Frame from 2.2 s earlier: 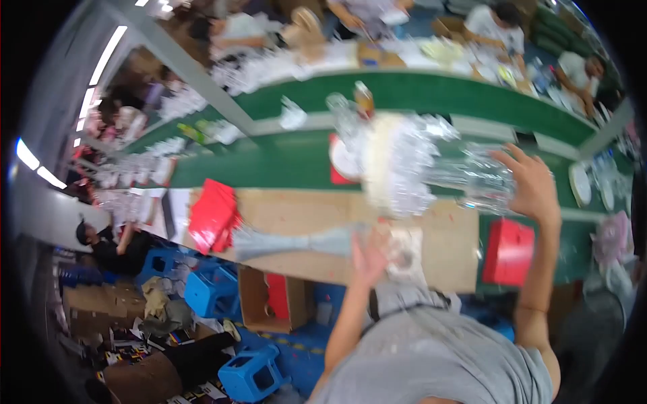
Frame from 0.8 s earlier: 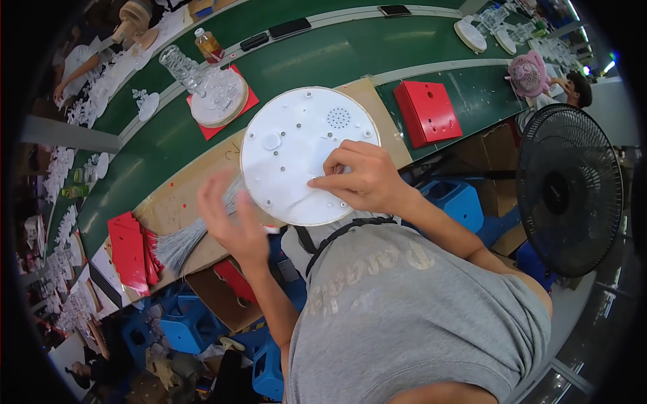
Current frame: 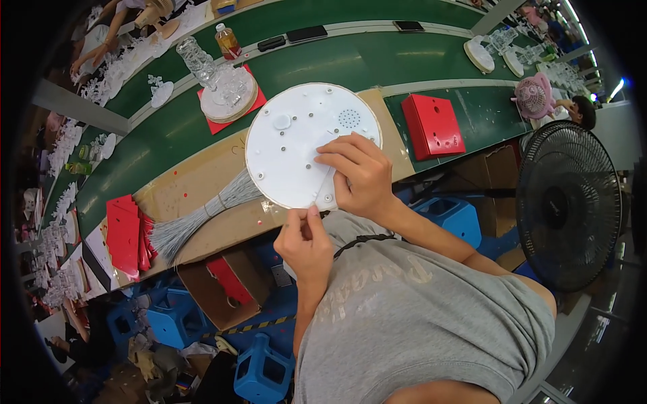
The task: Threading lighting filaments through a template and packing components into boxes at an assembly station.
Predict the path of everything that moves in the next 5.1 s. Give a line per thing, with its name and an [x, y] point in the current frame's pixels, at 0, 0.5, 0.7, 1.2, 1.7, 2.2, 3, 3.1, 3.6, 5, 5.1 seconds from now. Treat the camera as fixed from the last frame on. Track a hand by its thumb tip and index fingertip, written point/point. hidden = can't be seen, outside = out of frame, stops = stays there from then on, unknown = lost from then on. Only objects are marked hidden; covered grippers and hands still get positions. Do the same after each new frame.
clear crystal lamp with round white base: [311, 147] [310, 142] [319, 136] [339, 136] [324, 127] [331, 128] hidden hidden hidden hidden hidden
red perforated sheet with tan backing: [437, 124] [437, 124] [437, 124] [437, 124] [435, 125] [467, 65] [322, 138] [321, 139] [331, 132] [332, 171] [330, 173]
left hand: [312, 205]/[312, 219] [302, 204]/[306, 215] [308, 193]/[303, 198] [304, 181]/[287, 154] [280, 167]/[288, 159] [292, 173]/[291, 155] [266, 183]/[286, 184] [288, 182]/[292, 175] [304, 168]/[299, 160] [341, 176]/[318, 140] [334, 183]/[305, 146]
right hand: [345, 168]/[327, 160] [338, 160]/[323, 157] [346, 159]/[331, 153] [424, 122]/[441, 113] [415, 135]/[428, 128] [513, 105]/[501, 97] [374, 135]/[377, 110] [377, 132]/[375, 103] [396, 126]/[387, 101] [367, 129]/[365, 124] [367, 137]/[372, 136]

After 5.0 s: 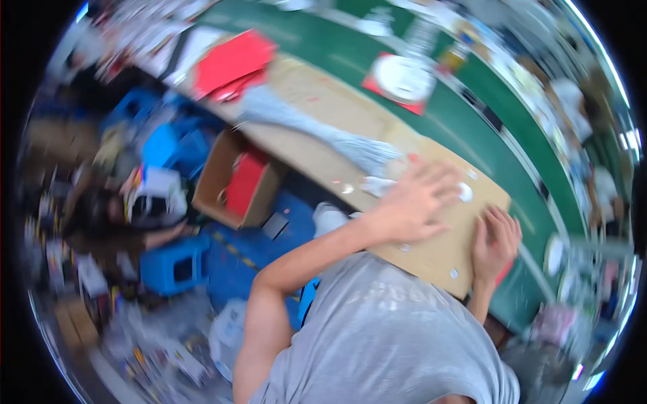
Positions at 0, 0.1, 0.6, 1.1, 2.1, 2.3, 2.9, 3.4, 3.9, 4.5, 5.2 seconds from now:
red perforated sheet with tan backing: [440, 217] [441, 216] [454, 222] [457, 225] [471, 207] [474, 204] [474, 204] [468, 208] [469, 207] [455, 201] [460, 201]
left hand: [447, 227]/[462, 192] [438, 226]/[452, 185] [420, 181]/[433, 163] [424, 193]/[442, 175] [415, 246]/[451, 204] [419, 238]/[454, 198] [419, 240]/[453, 199] [405, 218]/[426, 179] [454, 237]/[465, 197] [464, 247]/[475, 205] [469, 246]/[474, 207]
right hand: [485, 220]/[489, 217] [480, 224]/[485, 227] [464, 242]/[476, 231] [472, 244]/[479, 241] [461, 271]/[473, 260] [470, 265]/[482, 256] [470, 261]/[477, 255] [453, 236]/[469, 209] [474, 223]/[491, 194] [401, 157]/[394, 144] [421, 159]/[415, 147]

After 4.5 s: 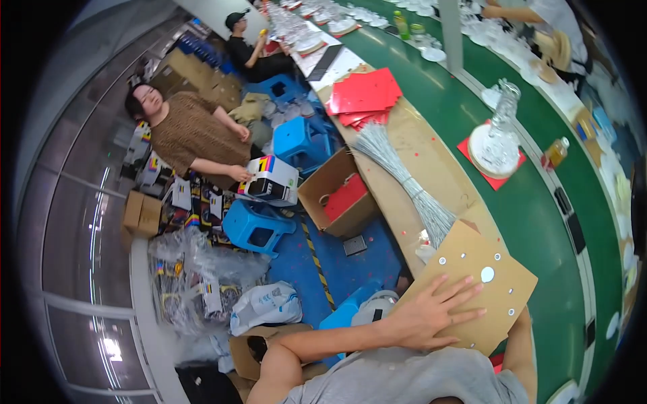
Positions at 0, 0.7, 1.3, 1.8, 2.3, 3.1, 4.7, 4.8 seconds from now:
red perforated sheet with tan backing: [470, 293] [474, 296] [494, 303] [509, 325] [526, 342] [530, 346] hidden hidden
crumpled white cloth: [426, 252] [426, 252] [426, 252] [426, 252] [442, 239] [462, 270] hidden hidden
left hand: [455, 339]/[487, 308] [459, 340]/[487, 310] [469, 334]/[497, 309] [458, 288]/[478, 262] [469, 310]/[489, 295] [432, 266]/[435, 259] [352, 291]/[356, 290] [360, 295]/[363, 296]
right hand: [468, 236]/[469, 221] [484, 246]/[486, 233] [544, 308]/[554, 289] [494, 351]/[518, 329] [509, 363]/[517, 346] [547, 353]/[547, 347] [391, 158]/[394, 156] [391, 154]/[395, 151]

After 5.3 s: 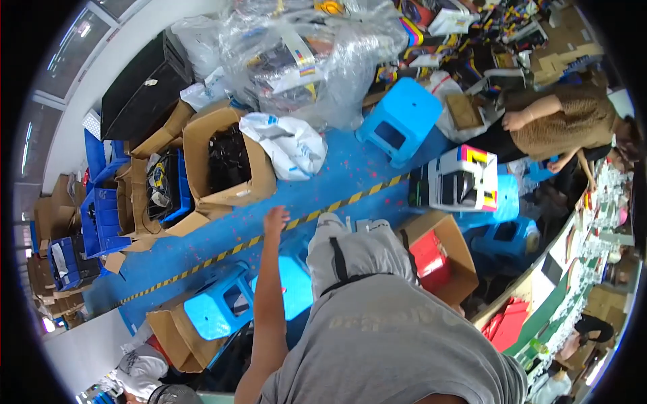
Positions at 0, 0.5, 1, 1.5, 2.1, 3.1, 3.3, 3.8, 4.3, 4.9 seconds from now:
left hand: [279, 209]/[283, 211] [302, 241]/[302, 242] [278, 247]/[281, 247] [248, 270]/[252, 267] [287, 261]/[293, 258] [261, 261]/[268, 259] [256, 262]/[263, 261] [227, 211]/[231, 215] [369, 199]/[368, 200] [453, 168]/[456, 166]
right hand: [459, 310]/[458, 313] [450, 271]/[451, 270] [340, 165]/[344, 164] [166, 211]/[166, 212] [172, 201]/[173, 201] [165, 209]/[165, 209] [187, 225]/[189, 225] [360, 197]/[362, 196] [415, 229]/[414, 228] [464, 197]/[462, 197]

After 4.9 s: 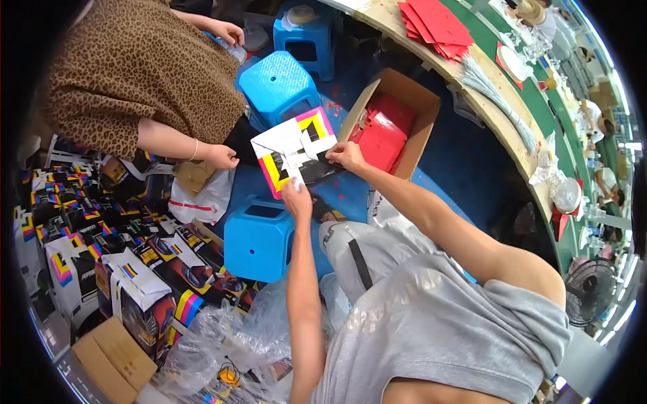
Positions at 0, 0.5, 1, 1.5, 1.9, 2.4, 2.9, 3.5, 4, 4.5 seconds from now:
taped black, white, yellow and pink box: [296, 151] [307, 161] [315, 159] [318, 158] [311, 155] [303, 157] [304, 156] [305, 157] [311, 156] [319, 157]
left hand: [304, 180]/[298, 175] [299, 181]/[283, 182] [297, 179]/[291, 185] [293, 179]/[290, 185] [287, 179]/[287, 186] [289, 179]/[286, 182] [286, 179]/[284, 180] [290, 179]/[289, 189] [298, 171]/[291, 179] [304, 181]/[296, 183]
right hand: [331, 153]/[330, 153] [297, 159]/[297, 157] [287, 176]/[287, 174] [288, 185]/[287, 179] [284, 185]/[284, 176] [286, 182]/[286, 176] [280, 179]/[282, 173] [295, 164]/[296, 162] [300, 140]/[301, 137] [297, 154]/[297, 151]

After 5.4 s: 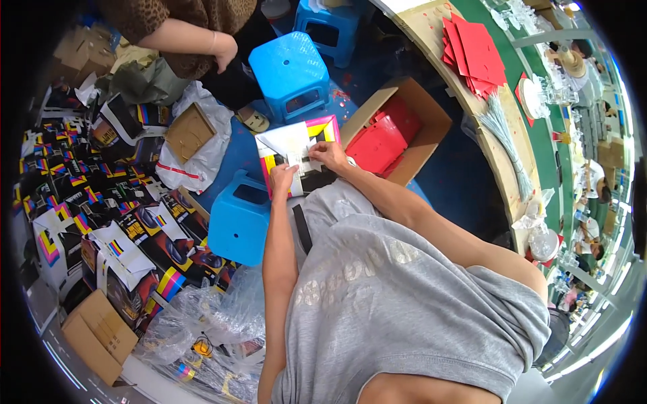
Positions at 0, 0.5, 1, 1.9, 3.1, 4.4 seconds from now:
left hand: [300, 166]/[291, 166] [296, 164]/[289, 170] [295, 174]/[285, 167] [285, 210]/[281, 205] [338, 193]/[338, 191] [315, 148]/[309, 142]
right hand: [310, 153]/[309, 153] [310, 137]/[308, 136] [312, 138]/[309, 134] [310, 131]/[311, 131] [339, 191]/[338, 191] [305, 165]/[305, 163]

